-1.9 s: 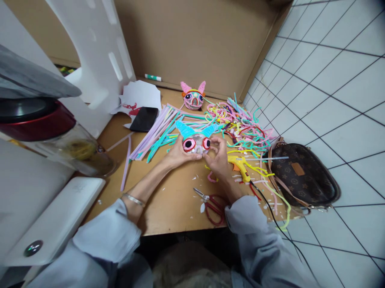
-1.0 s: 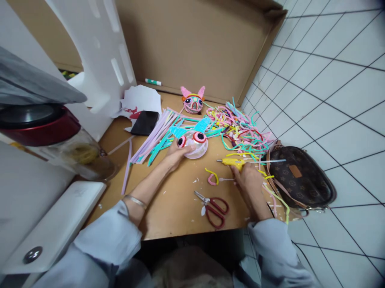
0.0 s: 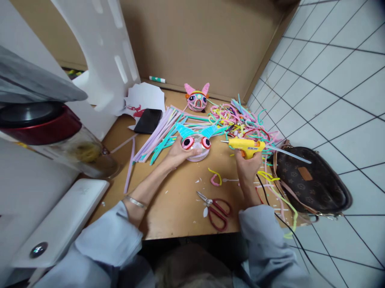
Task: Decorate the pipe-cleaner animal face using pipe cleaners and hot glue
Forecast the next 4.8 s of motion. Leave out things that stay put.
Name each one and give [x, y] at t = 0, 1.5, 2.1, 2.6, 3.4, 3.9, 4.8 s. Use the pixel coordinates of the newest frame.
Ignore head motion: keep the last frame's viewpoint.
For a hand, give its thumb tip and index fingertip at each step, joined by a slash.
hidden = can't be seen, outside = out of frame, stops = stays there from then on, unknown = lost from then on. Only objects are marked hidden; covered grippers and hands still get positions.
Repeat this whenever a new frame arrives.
yellow hot glue gun: [247, 146] [228, 150] [227, 149] [228, 149] [239, 158] [241, 162] [241, 162]
right hand: [237, 148]/[246, 144] [226, 155]/[231, 151] [227, 156]/[232, 151] [227, 156]/[232, 152] [238, 161]/[247, 156] [208, 151]/[205, 152] [205, 155]/[202, 159]

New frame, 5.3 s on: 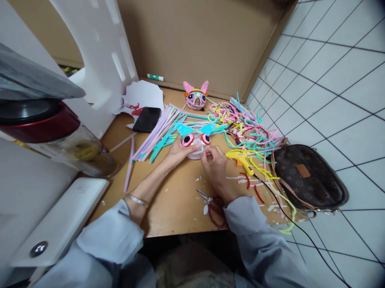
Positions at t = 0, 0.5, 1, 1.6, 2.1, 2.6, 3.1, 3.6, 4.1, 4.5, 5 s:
right hand: [206, 152]/[203, 156] [206, 154]/[209, 152] [202, 151]/[209, 151] [202, 149]/[211, 149] [203, 149]/[212, 149] [203, 149]/[212, 149] [202, 150]/[212, 149] [202, 150]/[212, 149] [203, 151]/[211, 149] [203, 152]/[212, 149] [203, 152]/[214, 144]

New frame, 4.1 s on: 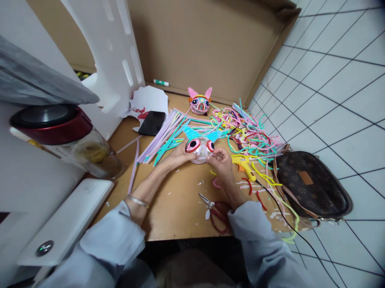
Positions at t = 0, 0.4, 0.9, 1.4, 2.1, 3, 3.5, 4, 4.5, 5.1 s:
left hand: [197, 156]/[197, 144] [197, 156]/[196, 143] [197, 156]/[196, 141] [198, 157]/[199, 138] [201, 160]/[199, 139] [205, 156]/[197, 139] [207, 156]/[198, 139] [196, 158]/[199, 140] stops
right hand: [206, 156]/[214, 154] [206, 156]/[214, 154] [206, 157]/[217, 149] [205, 158]/[217, 143] [203, 158]/[215, 141] stops

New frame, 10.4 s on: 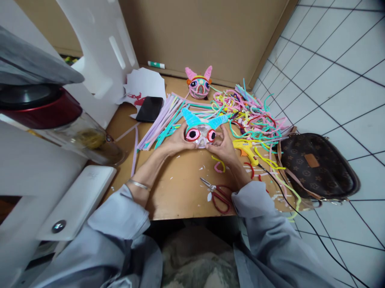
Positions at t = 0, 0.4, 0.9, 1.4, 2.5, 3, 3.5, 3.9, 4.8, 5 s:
right hand: [203, 144]/[220, 122] [203, 145]/[219, 123] [201, 147]/[217, 122] [200, 148]/[212, 126] [202, 144]/[214, 129] [203, 144]/[215, 128] [202, 143]/[215, 127] [203, 143]/[214, 130] stops

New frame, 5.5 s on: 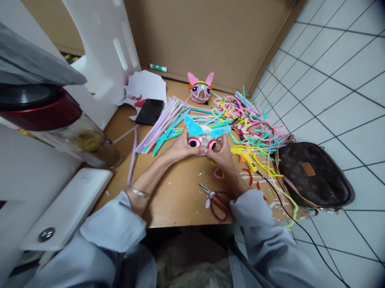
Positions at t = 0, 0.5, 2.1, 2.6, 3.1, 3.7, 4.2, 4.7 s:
left hand: [205, 150]/[197, 129] [203, 150]/[198, 127] [198, 144]/[197, 129] [195, 144]/[193, 127] [197, 145]/[195, 129] [198, 145]/[196, 126] [192, 142]/[195, 124] [165, 116]/[171, 123]

